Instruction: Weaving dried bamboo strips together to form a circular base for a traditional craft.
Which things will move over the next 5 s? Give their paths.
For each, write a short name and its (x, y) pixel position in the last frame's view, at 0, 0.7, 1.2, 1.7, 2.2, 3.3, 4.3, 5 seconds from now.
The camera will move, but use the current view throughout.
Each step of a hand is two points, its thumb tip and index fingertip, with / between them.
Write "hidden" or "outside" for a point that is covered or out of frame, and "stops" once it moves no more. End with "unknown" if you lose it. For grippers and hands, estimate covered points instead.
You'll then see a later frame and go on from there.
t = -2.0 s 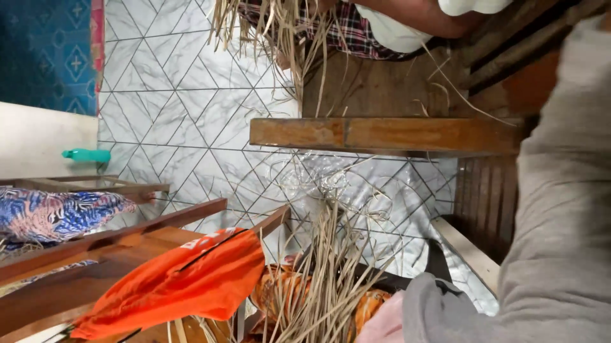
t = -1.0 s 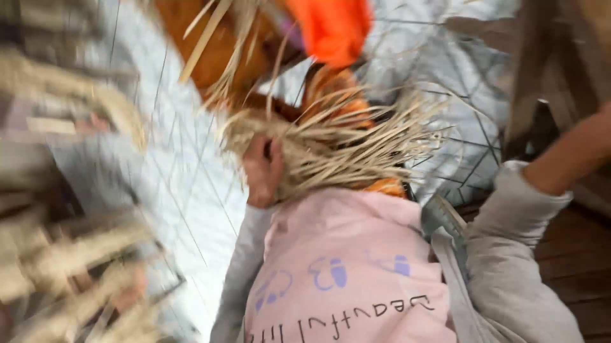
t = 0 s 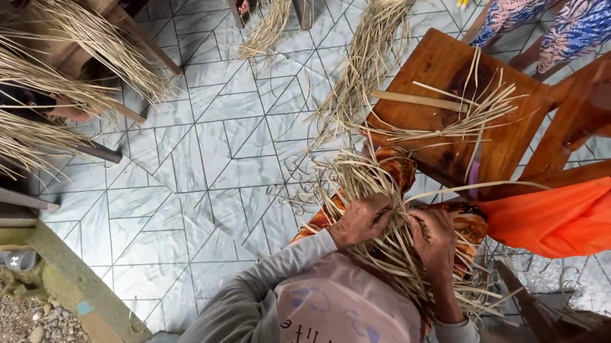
left hand: (392, 209)/(391, 210) (397, 210)/(395, 212) (403, 213)/(400, 216) (401, 212)/(398, 216) (401, 213)/(397, 216) (398, 206)/(401, 212) (404, 214)/(401, 215) (395, 222)/(394, 222)
right hand: (412, 216)/(410, 210) (411, 219)/(413, 213) (416, 219)/(414, 215) (419, 218)/(417, 216) (421, 219)/(420, 216) (401, 224)/(403, 222) (409, 226)/(405, 227) (416, 229)/(421, 224)

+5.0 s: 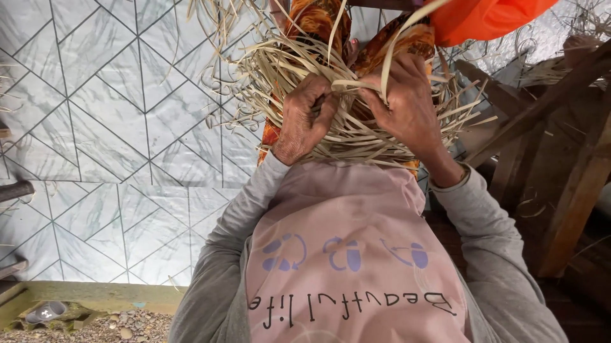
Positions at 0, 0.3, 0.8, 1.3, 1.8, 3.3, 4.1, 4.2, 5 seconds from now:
partly woven bamboo strip base: (346, 112) (336, 112) (347, 107) (349, 108) (333, 105) (324, 114) (327, 111) (324, 110) (326, 105)
left hand: (331, 100)/(329, 102) (326, 98)/(337, 94) (338, 94)/(332, 99) (334, 105)/(331, 110) (311, 97)/(303, 119) (271, 118)/(273, 119) (284, 102)/(294, 115) (291, 99)/(295, 119) (317, 109)/(317, 114)
right hand: (360, 94)/(363, 84) (347, 116)/(346, 115) (338, 75)/(338, 62) (310, 58)/(334, 56) outside (337, 138)/(336, 109) (347, 122)/(350, 94) (337, 132)/(336, 107) (333, 99)/(330, 97)

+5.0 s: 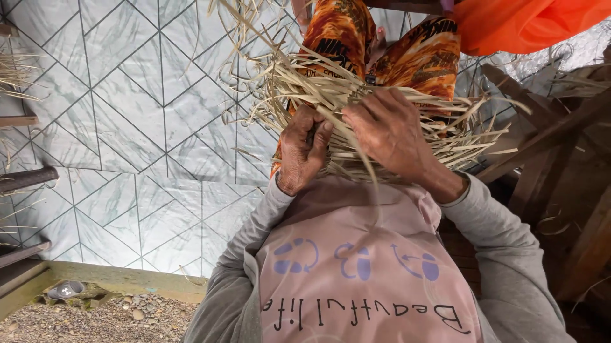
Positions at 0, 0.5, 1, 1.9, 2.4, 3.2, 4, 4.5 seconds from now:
partly woven bamboo strip base: (339, 116) (349, 111) (361, 106) (386, 103) (384, 95) (375, 107) (360, 111) (362, 110)
left hand: (330, 120)/(329, 125) (331, 107)/(332, 106) (311, 114)/(318, 110) (391, 65)/(400, 67) (380, 58)/(381, 62) (382, 76)/(390, 64) (363, 83)/(364, 80) (363, 85)/(361, 83)
right hand: (346, 110)/(343, 108) (399, 84)/(399, 77) (380, 118)/(380, 113) (366, 120)/(368, 117) (384, 110)/(384, 108) (401, 65)/(403, 64) (442, 59)/(436, 56) (410, 49)/(414, 47)

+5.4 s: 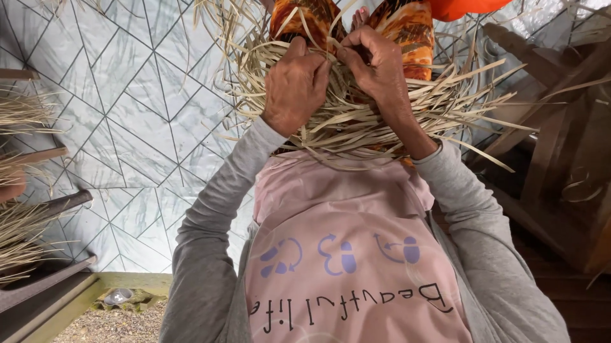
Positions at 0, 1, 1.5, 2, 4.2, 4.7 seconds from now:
partly woven bamboo strip base: (339, 91) (345, 76) (338, 89) (337, 90) (330, 86) (325, 81)
left hand: (325, 64)/(319, 72) (335, 42)/(331, 41) (322, 67)/(320, 63) (327, 68)/(324, 71) (319, 60)/(320, 72) (311, 67)/(312, 80)
right hand: (340, 55)/(344, 53) outside/(344, 10) (355, 68)/(353, 61) (345, 67)/(347, 59) unknown

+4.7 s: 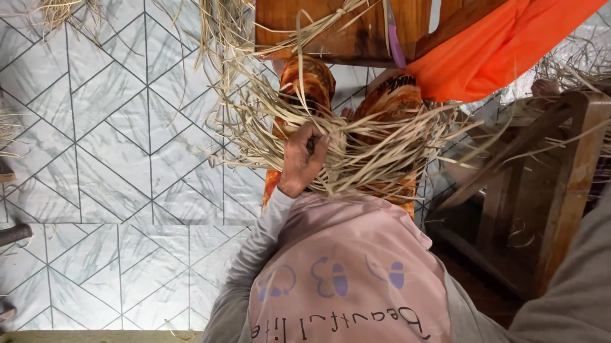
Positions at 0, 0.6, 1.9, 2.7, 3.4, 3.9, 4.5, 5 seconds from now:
partly woven bamboo strip base: (334, 148) (325, 140) (318, 148) (300, 146) (293, 149) (296, 149) (296, 147) (295, 144)
left hand: (323, 136)/(322, 146) (324, 138)/(318, 142) (291, 133)/(294, 149) (268, 135)/(277, 151) (270, 130)/(276, 144) (277, 148)/(282, 135) (283, 127)/(285, 123) (276, 124)/(276, 122)

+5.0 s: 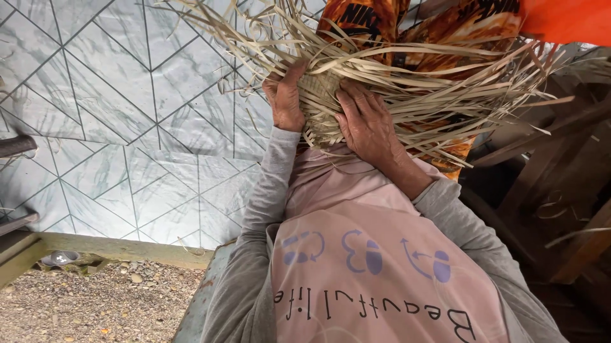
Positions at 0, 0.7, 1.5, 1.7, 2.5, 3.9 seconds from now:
partly woven bamboo strip base: (322, 95) (324, 97) (338, 96) (352, 94) (360, 116) (382, 117)
left hand: (301, 66)/(300, 62) (308, 67)/(304, 74) (303, 65)/(303, 88) (310, 64)/(305, 90) (349, 69)/(339, 95) (374, 59)/(360, 89)
right hand: (337, 115)/(338, 89) (337, 115)/(338, 89) (366, 118)/(366, 89) (371, 65)/(383, 36) (411, 122)/(421, 111) (410, 127)/(409, 121)

